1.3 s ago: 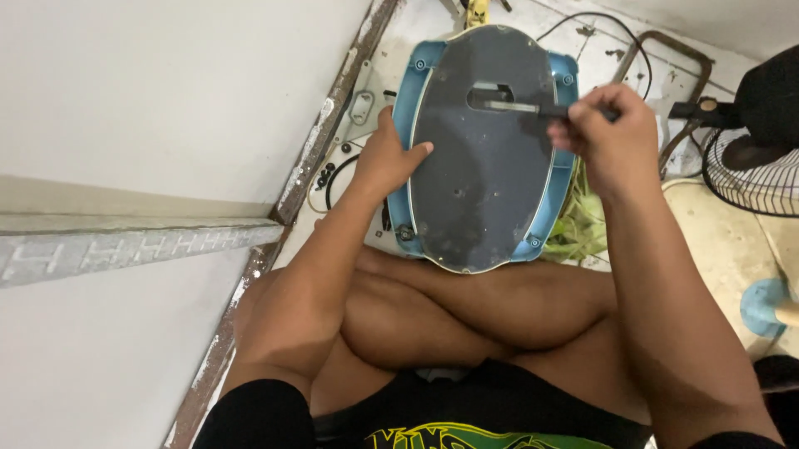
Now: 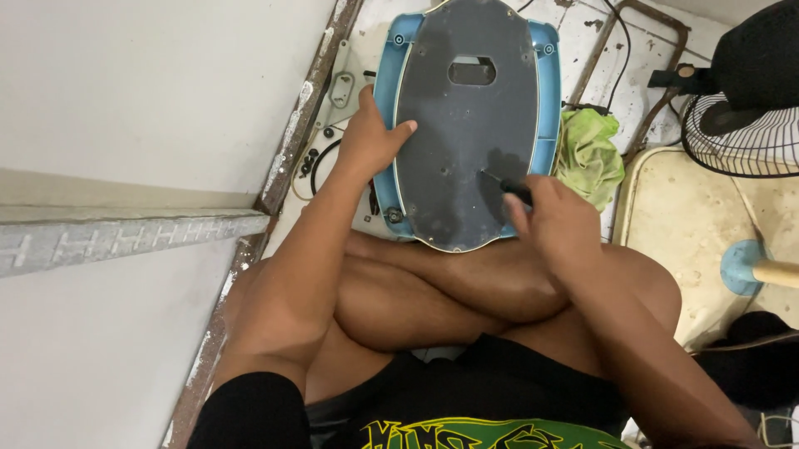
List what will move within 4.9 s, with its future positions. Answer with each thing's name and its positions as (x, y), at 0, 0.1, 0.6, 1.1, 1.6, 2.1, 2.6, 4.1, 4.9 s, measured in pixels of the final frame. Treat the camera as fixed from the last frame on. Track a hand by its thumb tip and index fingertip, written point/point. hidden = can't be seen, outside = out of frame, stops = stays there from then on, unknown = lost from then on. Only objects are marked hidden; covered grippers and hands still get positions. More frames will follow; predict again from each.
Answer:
black-handled screwdriver: (511, 187) (507, 183) (508, 181) (507, 181) (503, 182) (507, 180) (506, 176) (531, 152) (492, 161)
right hand: (509, 200)/(528, 184) (502, 192)/(523, 175) (509, 188)/(520, 166) (515, 185)/(527, 173) (515, 199)/(512, 174) (520, 185)/(541, 178) (506, 188)/(516, 165) (558, 149)/(567, 138) (504, 170)/(522, 152)

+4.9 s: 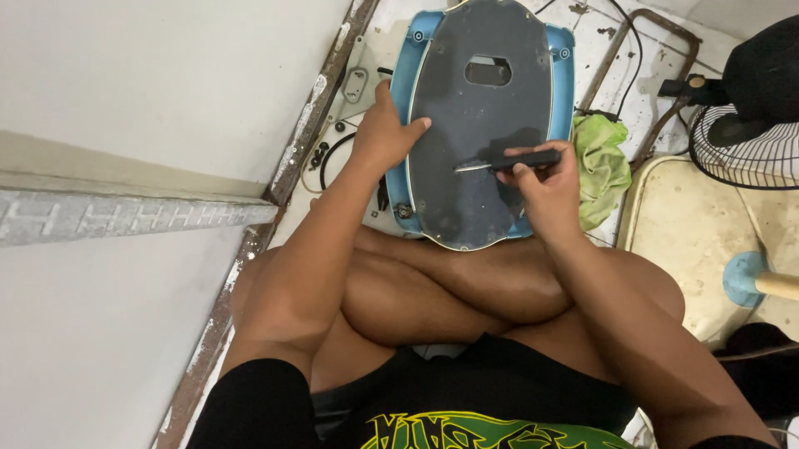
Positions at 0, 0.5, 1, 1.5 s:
black-handled screwdriver: (509, 161) (503, 165) (467, 185) (476, 170)
right hand: (521, 170)/(540, 154) (511, 177)/(534, 158) (453, 192)/(474, 182) (463, 174)/(492, 171)

